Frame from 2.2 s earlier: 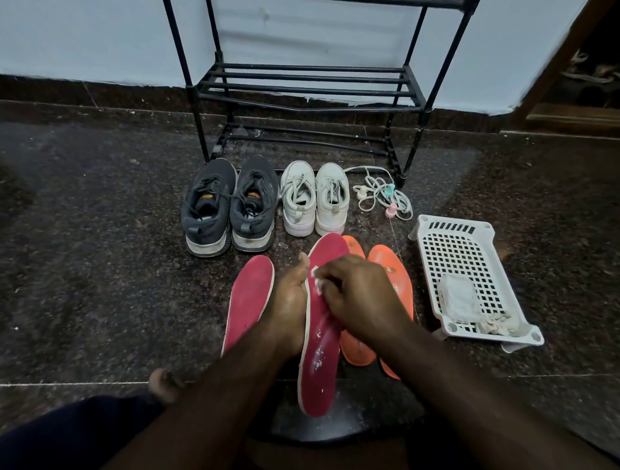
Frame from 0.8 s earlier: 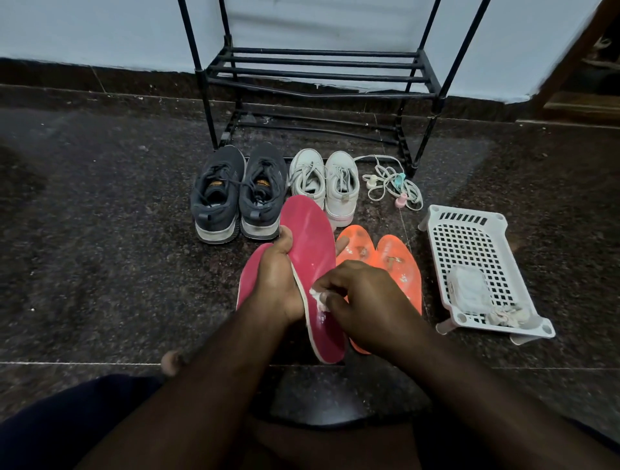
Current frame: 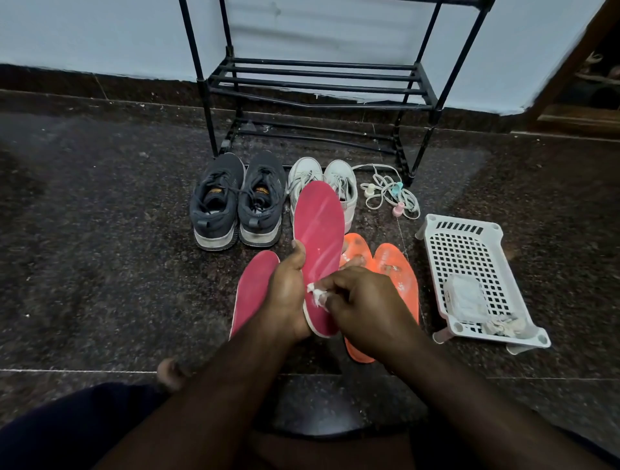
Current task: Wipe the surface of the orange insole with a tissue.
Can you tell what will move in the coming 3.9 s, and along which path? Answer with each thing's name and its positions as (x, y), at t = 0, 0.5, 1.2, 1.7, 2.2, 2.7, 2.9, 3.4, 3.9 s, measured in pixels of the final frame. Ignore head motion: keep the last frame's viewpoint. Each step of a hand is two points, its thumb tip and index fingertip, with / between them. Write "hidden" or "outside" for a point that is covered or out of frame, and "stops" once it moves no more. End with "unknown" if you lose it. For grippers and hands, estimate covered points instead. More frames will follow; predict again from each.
small crumpled white tissue: (318, 296) (325, 281) (325, 272) (340, 264) (322, 281) (322, 278) (318, 283) (315, 295) (315, 309)
left hand: (303, 240)/(356, 258) (300, 240)/(350, 254) (303, 245)/(347, 257) (303, 242)/(343, 252) (301, 243)/(344, 253) (304, 248)/(341, 257) (303, 245)/(340, 255) (299, 243)/(334, 253) (295, 239)/(326, 253)
right hand: (325, 291)/(313, 285) (329, 283)/(325, 279) (331, 275)/(322, 262) (346, 265)/(330, 241) (333, 280)/(318, 271) (331, 280)/(325, 279) (330, 295)/(320, 290) (323, 290)/(312, 299) (324, 305)/(309, 309)

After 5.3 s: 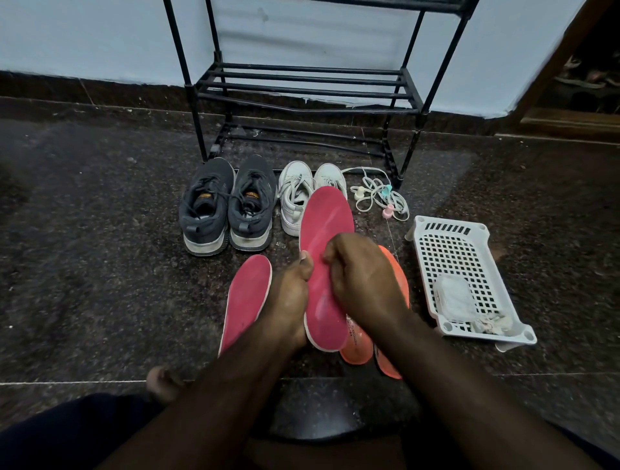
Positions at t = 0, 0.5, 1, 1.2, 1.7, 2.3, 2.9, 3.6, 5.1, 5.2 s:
pink-red insole with white edge: (323, 268) (322, 269) (326, 266) (321, 266) (316, 260) (312, 256) (312, 254) (317, 247) (320, 254) (316, 255)
small crumpled white tissue: hidden (322, 263) (339, 249) (326, 262) (311, 288) (307, 276) (323, 269) (317, 271) (319, 280) (313, 296)
left hand: (313, 260)/(334, 264) (309, 260)/(331, 265) (306, 248)/(333, 250) (302, 250)/(331, 256) (291, 245)/(322, 253) (291, 249)/(319, 255) (295, 236)/(337, 250) (307, 251)/(342, 258) (307, 260)/(341, 267) (302, 256)/(340, 265)
right hand: (339, 262)/(331, 260) (335, 268)/(326, 264) (349, 248)/(345, 245) (332, 274)/(322, 271) (314, 287)/(309, 291) (319, 282)/(316, 282) (327, 267)/(319, 261) (327, 271)/(323, 262) (325, 282)/(317, 280) (318, 298)/(307, 302)

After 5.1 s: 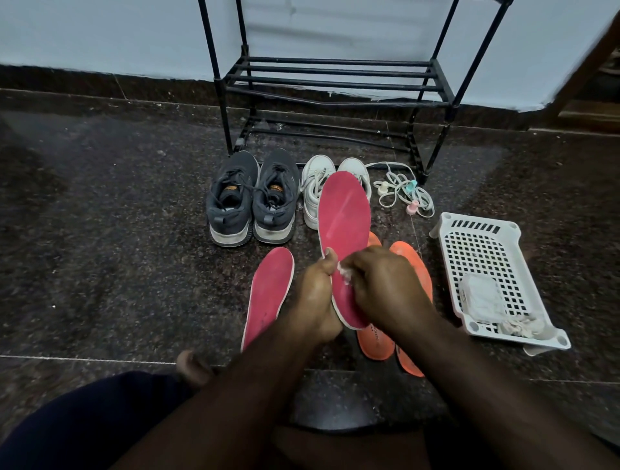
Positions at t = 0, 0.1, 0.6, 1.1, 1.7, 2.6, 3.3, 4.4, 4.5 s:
pink-red insole with white edge: (345, 248) (341, 249) (343, 246) (347, 240) (340, 249) (352, 253) (356, 260) (352, 284) (356, 289)
small crumpled white tissue: (345, 273) (338, 289) (339, 297) (343, 278) (339, 301) (366, 245) (365, 244) (350, 259) (369, 246)
left hand: (332, 253)/(366, 261) (327, 249)/(365, 259) (330, 246)/(372, 267) (334, 248)/(367, 259) (328, 245)/(365, 269) (344, 251)/(364, 252) (349, 258)/(366, 245) (332, 235)/(375, 262) (335, 233)/(375, 257)
right hand: (351, 275)/(342, 273) (343, 291)/(333, 294) (345, 296)/(338, 297) (352, 273)/(346, 269) (346, 298)/(334, 296) (375, 247)/(367, 243) (367, 246)/(363, 238) (365, 252)/(358, 249) (381, 240)/(376, 234)

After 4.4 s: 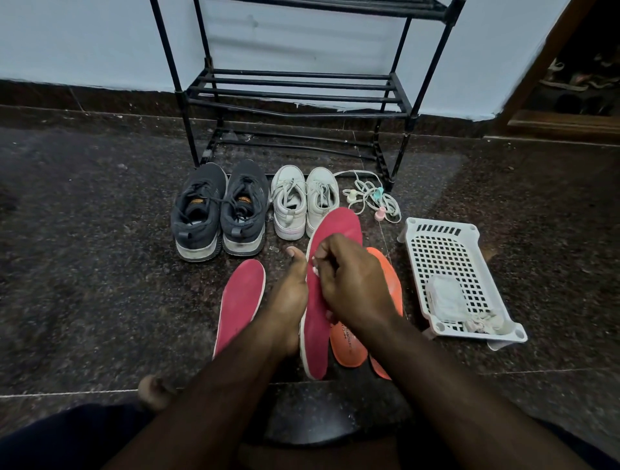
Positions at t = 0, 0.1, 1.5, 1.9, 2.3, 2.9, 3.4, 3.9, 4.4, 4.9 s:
pink-red insole with white edge: (320, 294) (325, 298) (324, 302) (324, 296) (317, 313) (318, 318) stops
small crumpled white tissue: (316, 268) (334, 255) (328, 264) (340, 253) (338, 263) (315, 275) (343, 252) (339, 248) (333, 255) (341, 250)
left hand: (298, 245)/(342, 270) (301, 244)/(342, 265) (304, 253)/(347, 276) (301, 251)/(347, 266) (305, 246)/(344, 263) (307, 251)/(343, 274) (307, 252)/(348, 273) (315, 252)/(348, 270) stops
right hand: (330, 261)/(323, 258) (345, 248)/(339, 243) (331, 264)/(326, 262) (343, 246)/(339, 245) (343, 256)/(332, 248) (321, 276)/(317, 275) (349, 253)/(343, 251) (342, 265)/(328, 258) (343, 257)/(339, 254) (352, 252)/(343, 249)

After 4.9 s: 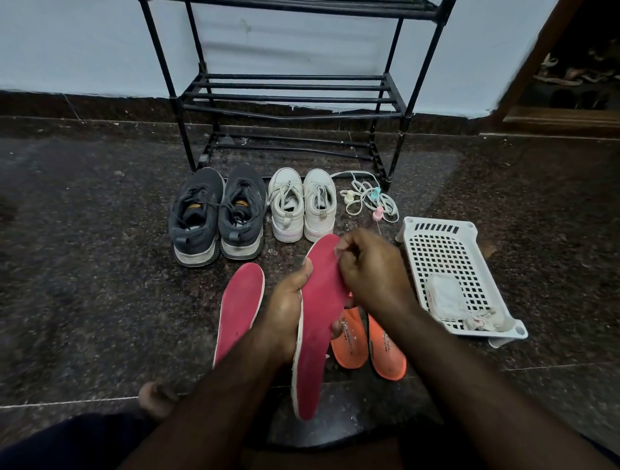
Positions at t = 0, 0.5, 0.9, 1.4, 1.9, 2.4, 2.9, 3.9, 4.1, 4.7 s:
pink-red insole with white edge: (317, 323) (314, 321) (316, 324) (313, 321) (313, 321) (315, 321) (312, 322) (320, 312) (310, 315) (304, 304)
small crumpled white tissue: (338, 252) (314, 277) (333, 259) (351, 251) (318, 263) (329, 256) (309, 280) (320, 259) (302, 288) (292, 291)
left hand: (313, 258)/(349, 278) (311, 260)/(345, 277) (311, 261)/(346, 280) (310, 259)/(345, 279) (307, 258)/(339, 268) (304, 258)/(340, 268) (305, 256)/(344, 273) (300, 253)/(346, 260) (295, 249)/(339, 269) (283, 249)/(332, 265)
right hand: (349, 253)/(340, 251) (324, 276)/(316, 274) (343, 260)/(336, 257) (355, 243)/(350, 227) (331, 271)/(320, 270) (343, 268)/(328, 262) (326, 288)/(307, 288) (326, 261)/(320, 258) (304, 285)/(298, 283) (304, 295)/(298, 292)

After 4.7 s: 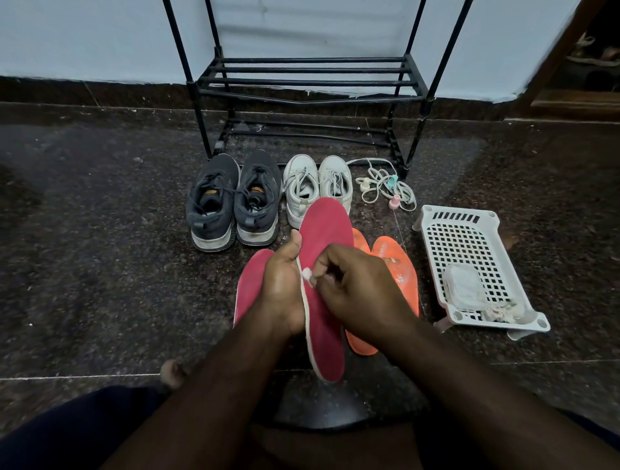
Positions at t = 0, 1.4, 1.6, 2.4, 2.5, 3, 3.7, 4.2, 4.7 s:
pink-red insole with white edge: (321, 290) (328, 235) (324, 236) (321, 238) (319, 238) (314, 233) (313, 238) (317, 236) (303, 226)
small crumpled white tissue: (309, 276) (316, 257) (317, 285) (314, 281) (315, 296) (322, 292) (313, 293) (316, 279) (321, 279)
left hand: (300, 235)/(350, 251) (312, 238)/(353, 245) (304, 236)/(345, 238) (302, 236)/(343, 248) (301, 233)/(346, 246) (298, 232)/(344, 244) (294, 235)/(332, 254) (302, 238)/(343, 246) (289, 233)/(330, 239)
right hand: (321, 280)/(315, 277) (321, 253)/(318, 252) (321, 275)/(316, 279) (316, 277)/(308, 274) (322, 292)/(308, 287) (330, 281)/(315, 269) (320, 290)/(310, 280) (318, 272)/(324, 267) (330, 279)/(322, 275)

